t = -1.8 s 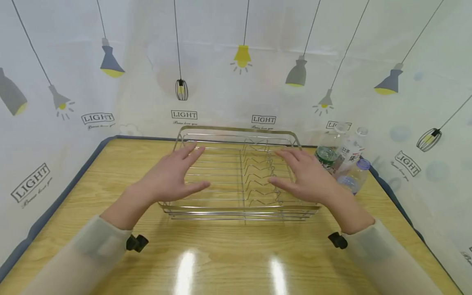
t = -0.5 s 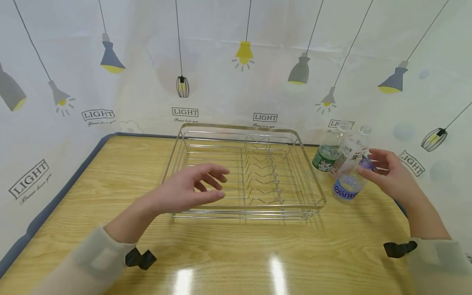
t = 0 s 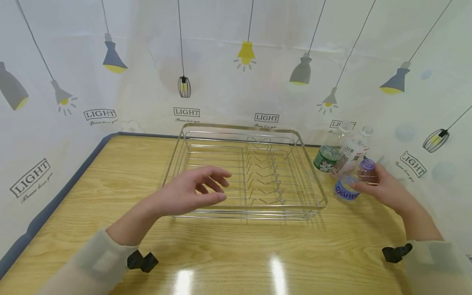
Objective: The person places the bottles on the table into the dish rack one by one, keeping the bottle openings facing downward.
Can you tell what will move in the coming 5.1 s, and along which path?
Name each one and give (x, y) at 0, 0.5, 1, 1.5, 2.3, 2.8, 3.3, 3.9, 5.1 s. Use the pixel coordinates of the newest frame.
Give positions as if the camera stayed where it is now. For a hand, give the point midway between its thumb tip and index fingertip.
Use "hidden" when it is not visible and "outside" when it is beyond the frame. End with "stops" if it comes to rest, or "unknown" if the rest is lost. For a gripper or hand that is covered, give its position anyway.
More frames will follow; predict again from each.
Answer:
clear bottle with blue label: (354, 181) (356, 176) (358, 159) (333, 151) (286, 155) (258, 161) (250, 165) (244, 162) (243, 162)
left hand: (230, 185) (229, 184) (231, 182) (236, 178) (239, 167) (240, 163) (242, 162) (235, 157) (237, 161)
right hand: (351, 174) (350, 172) (356, 156) (331, 148) (284, 150) (259, 159) (251, 164) (256, 166) (264, 161)

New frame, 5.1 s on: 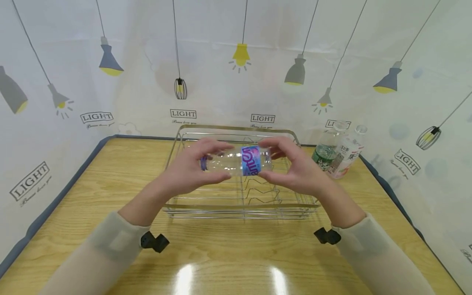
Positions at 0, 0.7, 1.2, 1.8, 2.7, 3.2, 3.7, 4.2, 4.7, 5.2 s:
clear bottle with blue label: (237, 161) (239, 159) (234, 152) (238, 154) (240, 153) (246, 144) (248, 140) (245, 134) (230, 113) (209, 105)
left hand: (233, 161) (233, 163) (232, 157) (235, 155) (231, 158) (207, 165) (177, 171) (170, 180) stops
right hand: (260, 160) (259, 149) (254, 146) (245, 146) (245, 144) (251, 138) (251, 133) (249, 127) (235, 107) (214, 99)

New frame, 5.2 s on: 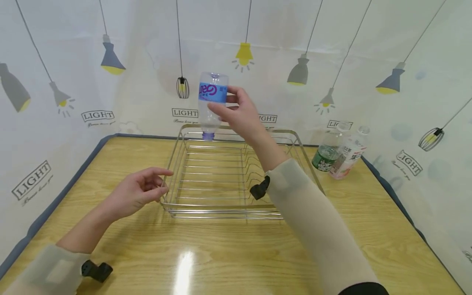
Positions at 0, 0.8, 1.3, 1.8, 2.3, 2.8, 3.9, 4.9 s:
clear bottle with blue label: (212, 104) (191, 107) (190, 125) (191, 136) (193, 138) stops
right hand: (218, 99) (198, 104) (197, 121) (197, 132) (199, 135) (199, 135) (200, 134) (210, 107)

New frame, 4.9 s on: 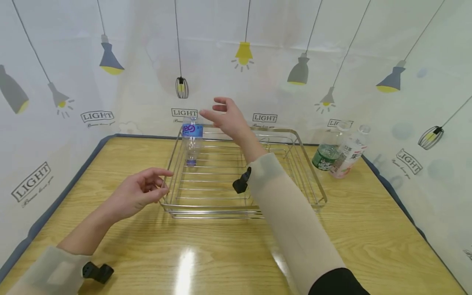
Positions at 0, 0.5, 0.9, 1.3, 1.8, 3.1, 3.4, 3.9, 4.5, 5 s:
pink and white labeled tea bottle: (350, 153) (350, 153) (350, 153) (350, 153) (350, 153) (350, 153) (350, 153) (350, 153) (358, 151) (375, 143)
right hand: (210, 107) (227, 102) (248, 112) (268, 128) (290, 138) (362, 141) (357, 142) (347, 149) (355, 146) (370, 137)

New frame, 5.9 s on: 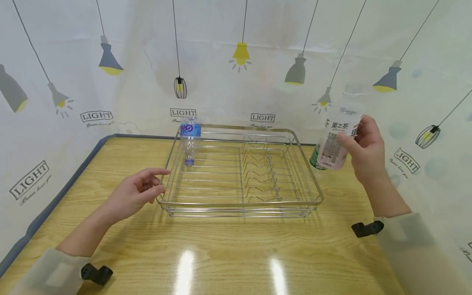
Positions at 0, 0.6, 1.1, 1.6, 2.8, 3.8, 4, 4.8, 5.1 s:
pink and white labeled tea bottle: (339, 133) (301, 139) (281, 148) (262, 154) (246, 170) (240, 163) (239, 165) (236, 167) (234, 167)
left hand: (172, 179) (171, 178) (171, 167) (206, 162) (238, 159) (217, 160) (219, 162) (234, 169) (234, 169)
right hand: (338, 126) (298, 137) (281, 143) (266, 149) (248, 165) (261, 164) (260, 165) (255, 163) (254, 163)

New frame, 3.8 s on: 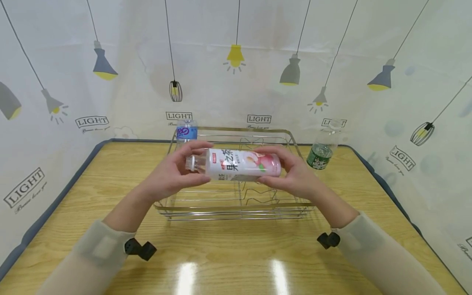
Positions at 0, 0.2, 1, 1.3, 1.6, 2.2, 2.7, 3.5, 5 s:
pink and white labeled tea bottle: (236, 165) (235, 167) (232, 169) (231, 169) (230, 167) (228, 153) (230, 153) (235, 155) (239, 149)
left hand: (213, 162) (215, 165) (230, 171) (230, 171) (229, 169) (222, 153) (226, 150) (229, 154) (182, 168)
right hand: (257, 165) (256, 166) (251, 164) (250, 164) (250, 159) (255, 152) (245, 148) (244, 147) (248, 142)

